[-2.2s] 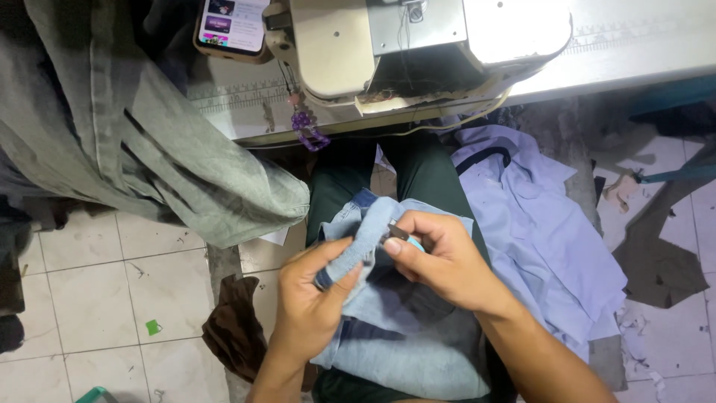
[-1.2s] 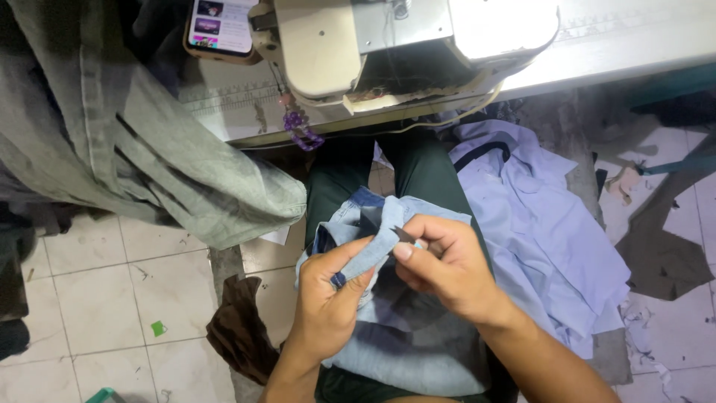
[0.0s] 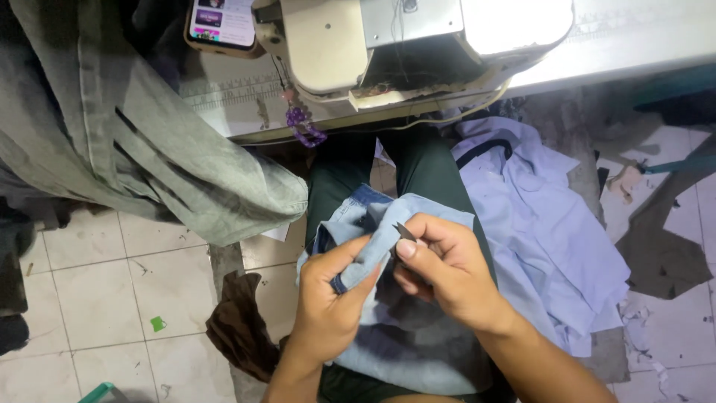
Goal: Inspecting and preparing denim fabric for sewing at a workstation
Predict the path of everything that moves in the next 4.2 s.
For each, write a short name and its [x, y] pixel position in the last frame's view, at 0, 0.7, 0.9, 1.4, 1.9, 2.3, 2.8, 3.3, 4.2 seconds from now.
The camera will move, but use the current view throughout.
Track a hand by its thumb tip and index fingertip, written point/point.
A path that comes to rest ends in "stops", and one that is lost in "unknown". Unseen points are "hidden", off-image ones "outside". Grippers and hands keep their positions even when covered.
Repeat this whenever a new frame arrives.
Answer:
thread snips with teal handle: [411, 238] [399, 260] [400, 246] [401, 249] [394, 242] [390, 251] [381, 255] [394, 240] [376, 251]
left hand: [381, 262]/[391, 241] [355, 268]/[363, 240] [362, 246]/[374, 231] [365, 259]/[374, 244] [357, 277]/[376, 244] [347, 297]/[369, 256] [355, 284]/[371, 241] [356, 284]/[369, 282] [344, 260]/[352, 252]
right hand: [400, 242]/[404, 259] [376, 261]/[383, 271] [381, 248]/[390, 264] [383, 251]/[389, 266] [380, 249]/[388, 260] [376, 257]/[383, 268] [367, 263]/[374, 276] [381, 247]/[385, 258] [362, 253]/[365, 265]

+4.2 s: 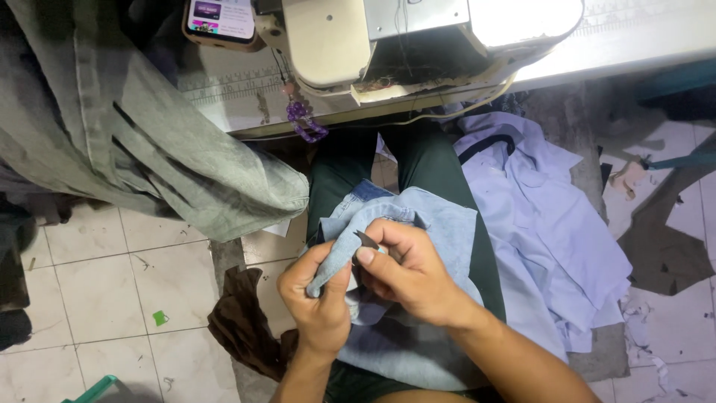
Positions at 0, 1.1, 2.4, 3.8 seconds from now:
thread snips with teal handle: [376, 247] [394, 235] [425, 222] [435, 243]
left hand: [344, 257]/[352, 249] [331, 276]/[349, 271] [401, 241]/[409, 221] [353, 227]/[359, 212]
right hand: [362, 250]/[365, 262] [385, 244]/[400, 257] [416, 229]/[427, 248] [392, 265]/[419, 208]

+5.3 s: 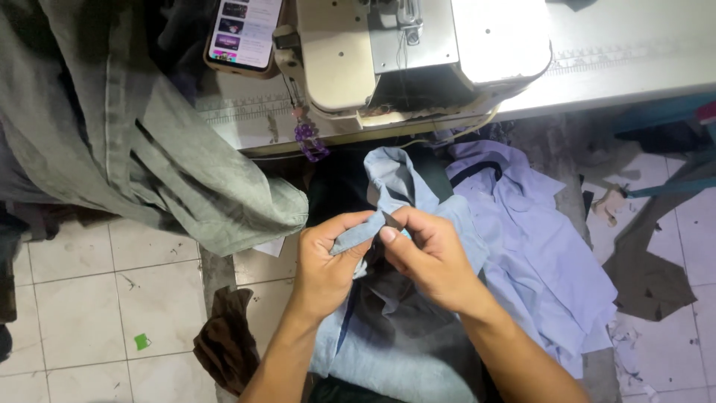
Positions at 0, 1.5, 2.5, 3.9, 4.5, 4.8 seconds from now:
light blue denim jeans: [394, 291] [392, 298] [393, 301] [395, 307] [392, 305] [391, 314]
thread snips with teal handle: [401, 229] [399, 232] [399, 237] [410, 253] [406, 243] [402, 268]
left hand: [376, 229]/[379, 216] [368, 254]/[373, 233] [369, 242]/[371, 238] [379, 272]/[369, 280] [374, 263]/[382, 263] [358, 260]/[343, 284]
right hand: [385, 229]/[381, 244] [384, 236]/[391, 249] [385, 244]/[395, 260] [397, 261]/[404, 275] [391, 253]/[412, 268] [383, 277]/[407, 293]

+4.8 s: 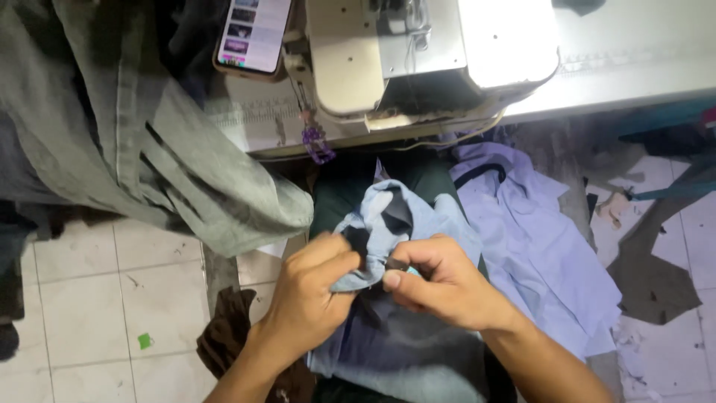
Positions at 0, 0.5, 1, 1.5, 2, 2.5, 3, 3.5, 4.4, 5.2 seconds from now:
light blue denim jeans: [394, 313] [399, 310] [394, 307] [403, 302] [403, 305] [400, 308] [400, 306] [397, 304] [394, 299] [387, 301]
thread snips with teal handle: [405, 268] [421, 248] [409, 252] [413, 232] [403, 244] [401, 248] [407, 240] [459, 237] [425, 249] [407, 230]
left hand: [361, 259]/[346, 283] [386, 251]/[390, 248] [385, 265]/[391, 241] [372, 265]/[362, 292] [370, 243]/[379, 235] [370, 260]/[373, 251] [348, 280]/[349, 268] [360, 228]/[367, 205] [372, 221]/[368, 206] [377, 235]/[384, 222]
right hand: [386, 276]/[410, 292] [402, 256]/[422, 273] [391, 260]/[408, 277] [394, 238]/[407, 253] [384, 249]/[394, 264] [383, 253]/[390, 263] [389, 246]/[401, 261] [405, 247]/[446, 217] [413, 249]/[416, 250] [389, 236]/[402, 252]

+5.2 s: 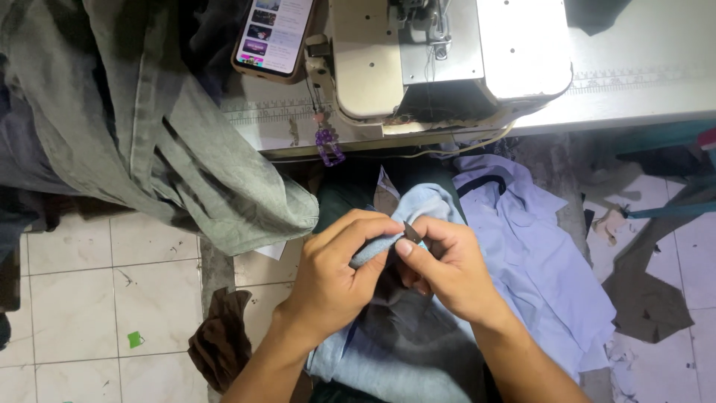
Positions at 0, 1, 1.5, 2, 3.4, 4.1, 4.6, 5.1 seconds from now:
light blue denim jeans: [396, 307] [402, 314] [402, 313] [403, 315] [407, 313] [404, 314] [387, 325] [378, 322]
thread snips with teal handle: [416, 238] [427, 247] [412, 234] [409, 234] [405, 229] [406, 231] [400, 247] [403, 262]
left hand: [389, 241]/[397, 229] [384, 260]/[381, 233] [368, 237]/[386, 223] [382, 234]/[391, 226] [380, 225]/[394, 207] [379, 234]/[381, 226] [354, 259]/[365, 240] [376, 237]/[382, 230]
right hand: [399, 243]/[410, 259] [414, 254]/[422, 267] [406, 238]/[403, 255] [403, 235]/[401, 256] [399, 232]/[392, 250] [391, 234]/[389, 240] [388, 252]/[390, 263] [397, 240]/[392, 250]

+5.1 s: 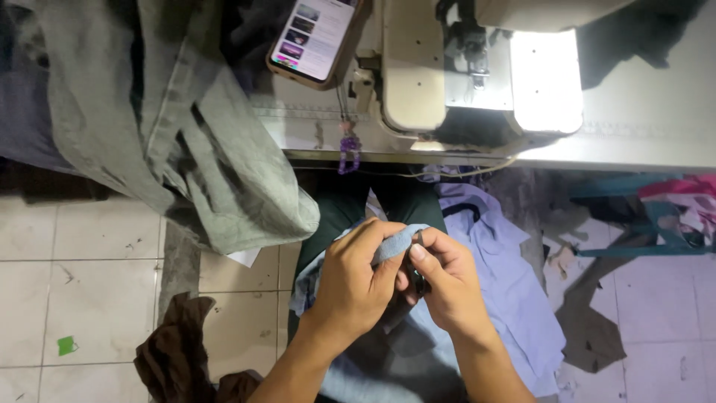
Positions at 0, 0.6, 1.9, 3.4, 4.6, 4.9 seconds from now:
light blue denim jeans: [394, 325] [417, 339] [408, 274] [427, 333] [427, 311] [436, 292]
thread snips with teal handle: [417, 269] [431, 288] [433, 249] [444, 267] [459, 275] [540, 200]
left hand: [402, 241]/[406, 235] [419, 255]/[435, 248] [427, 214]/[427, 208] [428, 267]/[431, 252] [404, 241]/[418, 224] [410, 253]/[420, 242]
right hand: [414, 247]/[405, 256] [434, 265]/[424, 266] [429, 230]/[431, 243] [433, 271]/[432, 285] [428, 276]/[435, 266] [515, 188]/[528, 170]

